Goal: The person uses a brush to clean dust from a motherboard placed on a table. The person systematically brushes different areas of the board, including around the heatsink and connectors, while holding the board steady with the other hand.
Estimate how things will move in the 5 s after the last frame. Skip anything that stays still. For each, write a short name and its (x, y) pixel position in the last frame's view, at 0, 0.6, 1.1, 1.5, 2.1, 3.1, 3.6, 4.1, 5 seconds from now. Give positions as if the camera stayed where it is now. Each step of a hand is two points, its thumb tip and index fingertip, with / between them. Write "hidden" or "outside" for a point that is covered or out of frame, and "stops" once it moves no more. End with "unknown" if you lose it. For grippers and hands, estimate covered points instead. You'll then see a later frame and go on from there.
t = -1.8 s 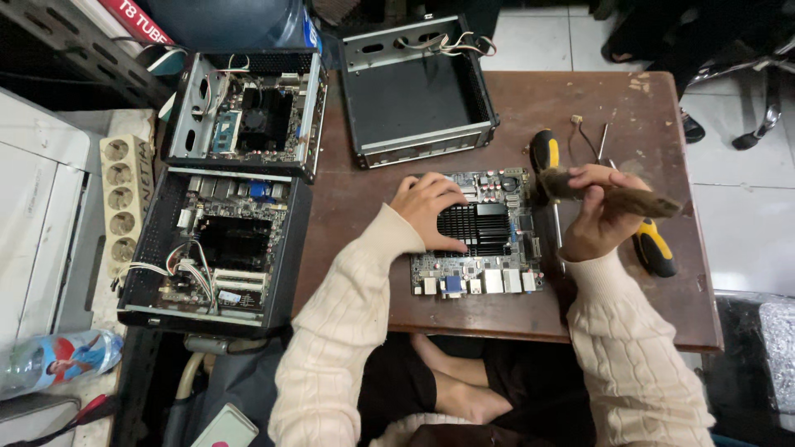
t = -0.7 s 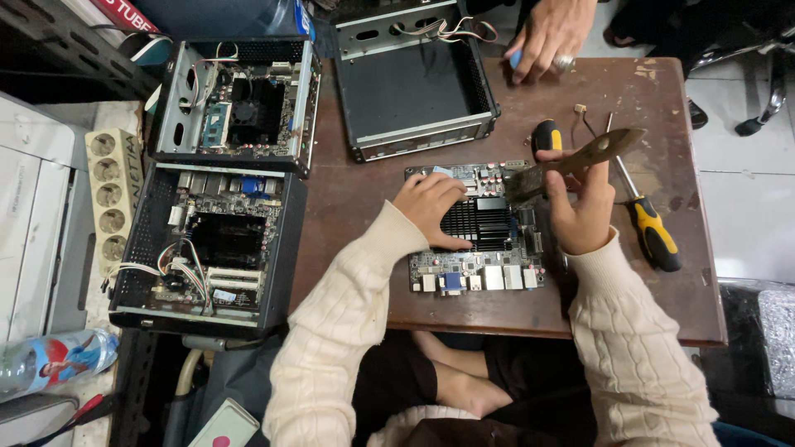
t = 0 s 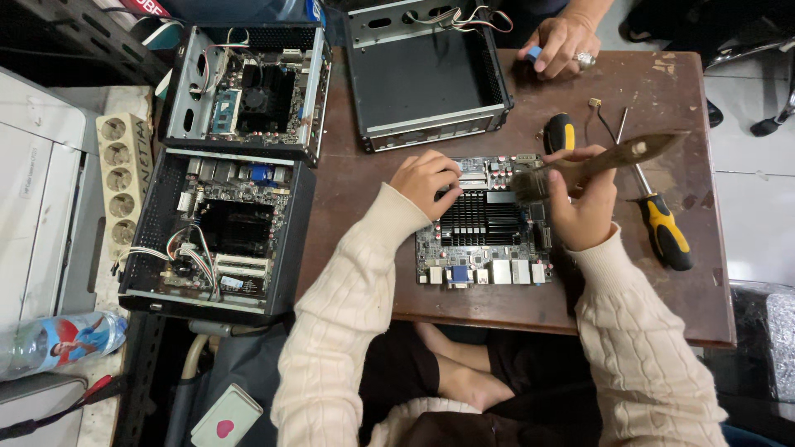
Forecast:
wooden-handled paintbrush: (594, 165) (590, 164) (589, 164) (589, 163) (590, 168) (487, 162) (498, 167) (492, 176) (506, 183)
left hand: (458, 192)/(449, 193) (450, 199)/(448, 197) (450, 200)/(449, 198) (453, 200)/(449, 196) (454, 198)/(451, 196) (423, 174)/(424, 170) stops
right hand: (555, 169)/(580, 156) (551, 172)/(575, 157) (550, 172)/(574, 157) (550, 173)/(575, 155) (565, 175)/(575, 155) (461, 166)/(471, 167) (472, 169)/(480, 161) (471, 191)/(470, 170) (479, 201)/(475, 175)

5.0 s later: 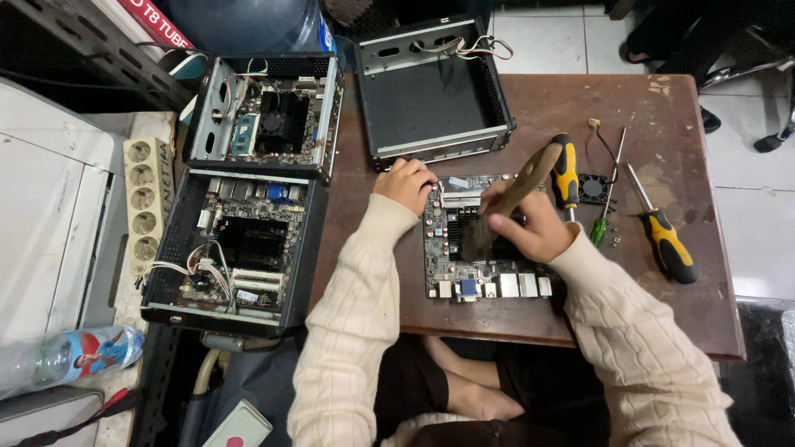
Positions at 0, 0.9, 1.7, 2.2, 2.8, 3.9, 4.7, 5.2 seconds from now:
wooden-handled paintbrush: (511, 200) (517, 186) (502, 186) (518, 174) (532, 170) (506, 182) (568, 153) (570, 148)
right hand: (485, 217)/(481, 193) (498, 202)/(494, 182) (482, 192)/(480, 177) (498, 180)/(502, 169) (507, 170)/(512, 159) (490, 187)/(493, 180) (545, 158)/(553, 141) (543, 160)/(549, 139)

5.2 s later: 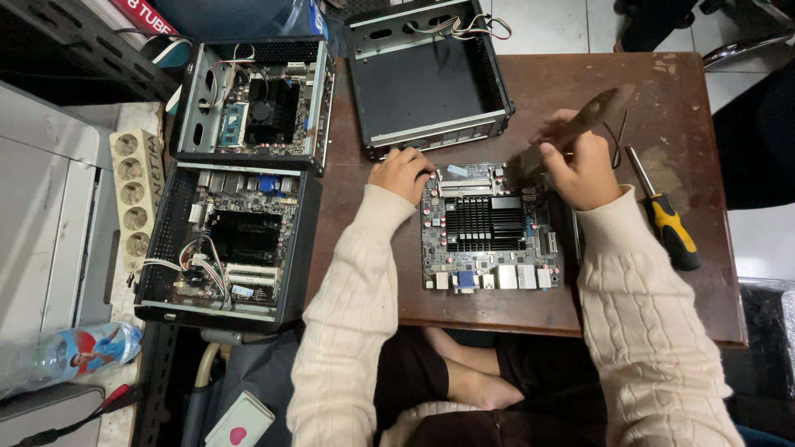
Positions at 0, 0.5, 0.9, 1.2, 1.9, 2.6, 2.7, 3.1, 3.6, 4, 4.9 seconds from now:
wooden-handled paintbrush: (570, 132) (568, 134) (557, 142) (562, 143) (565, 134) (542, 146) (555, 138) (552, 143) (576, 139) (522, 162) (503, 174)
right hand: (542, 145)/(549, 122) (546, 148)/(551, 118) (532, 156)/(536, 129) (536, 148)/(543, 122) (544, 149)/(553, 131) (525, 168)/(528, 148) (532, 158)/(539, 139) (530, 157)/(535, 137) (548, 152)/(550, 134) (501, 168)/(508, 154) (474, 180)/(480, 164)

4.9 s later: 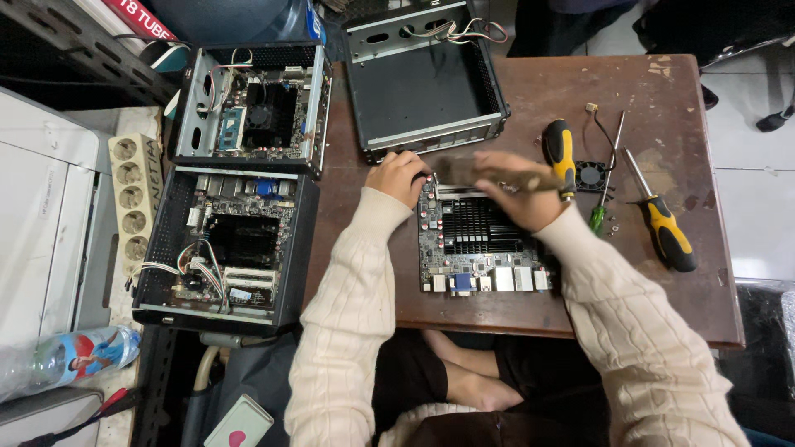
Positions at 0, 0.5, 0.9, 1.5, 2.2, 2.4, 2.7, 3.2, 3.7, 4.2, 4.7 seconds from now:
wooden-handled paintbrush: (499, 176) (522, 156) (513, 162) (515, 162) (511, 165) (511, 164) (510, 166) (519, 168) (520, 167) (518, 168) (507, 177)
left hand: (423, 183)/(426, 176) (422, 181)/(425, 177) (420, 180)/(433, 172) (439, 184)/(445, 174) (439, 183)/(443, 174) (440, 184)/(442, 173) (439, 183)/(442, 173) (438, 181)/(435, 177) (440, 185)/(430, 182) stops
right hand: (470, 182)/(476, 166) (503, 161)/(508, 147) (494, 165)/(498, 158) (492, 163)/(500, 150) (493, 167)/(497, 154) (492, 168)/(496, 154) (492, 169)/(494, 156) (497, 171)/(505, 155) (497, 171)/(506, 157) (495, 173)/(505, 157) (485, 182)/(492, 170)

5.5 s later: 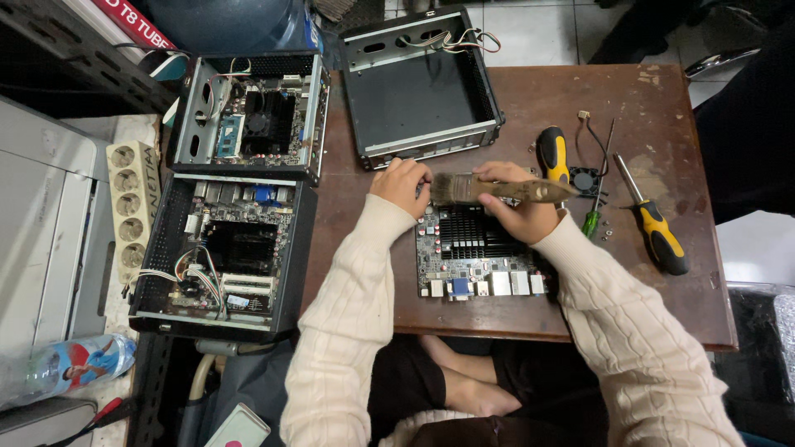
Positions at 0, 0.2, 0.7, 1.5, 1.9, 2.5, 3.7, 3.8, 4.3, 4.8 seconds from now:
wooden-handled paintbrush: (499, 189) (494, 194) (514, 184) (507, 193) (509, 188) (523, 190) (509, 198) (516, 196) stops
left hand: (428, 189)/(426, 184) (427, 190)/(423, 185) (426, 189)/(422, 186) (426, 190)/(422, 186) (427, 190)/(423, 186) (428, 190)/(423, 186) (427, 191)/(423, 186) (427, 190)/(423, 186) (421, 167)/(419, 131) (414, 172)/(409, 141)
right hand: (475, 196)/(481, 181) (471, 199)/(475, 184) (487, 187)/(492, 170) (483, 196)/(490, 188) (482, 192)/(487, 172) (503, 190)/(509, 171) (488, 205)/(486, 183) (491, 202)/(493, 179) (496, 200)/(498, 177) (497, 199)/(499, 175)

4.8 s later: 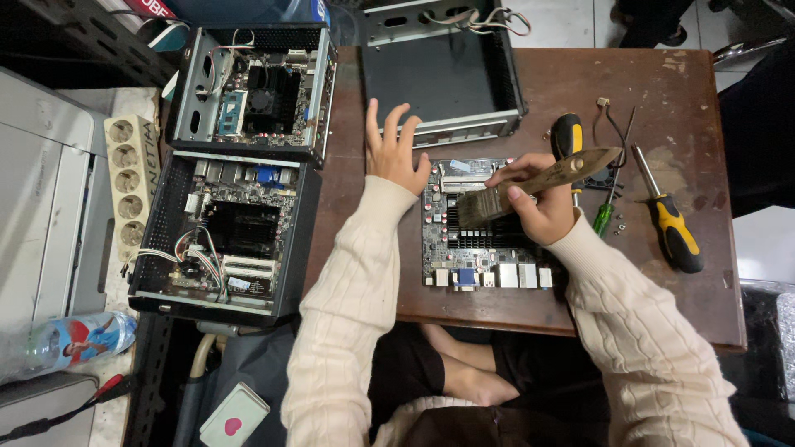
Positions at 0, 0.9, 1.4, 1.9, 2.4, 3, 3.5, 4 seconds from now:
wooden-handled paintbrush: (535, 185) (609, 146) (541, 179) (532, 179) (522, 178) (546, 183) (542, 175) (577, 174)
empty black computer case: (442, 72) (472, 79) stops
left hand: (423, 157)/(419, 124) (445, 173)/(443, 173) (444, 179)/(444, 178) (441, 182)/(437, 179) (445, 180)/(441, 178) stops
right hand: (510, 189)/(513, 164) (577, 145)/(587, 125) (512, 183)/(517, 158) (508, 179)/(512, 167) (498, 183)/(492, 175) (519, 185)/(522, 170) (518, 177)/(515, 162) (561, 178)/(566, 168)

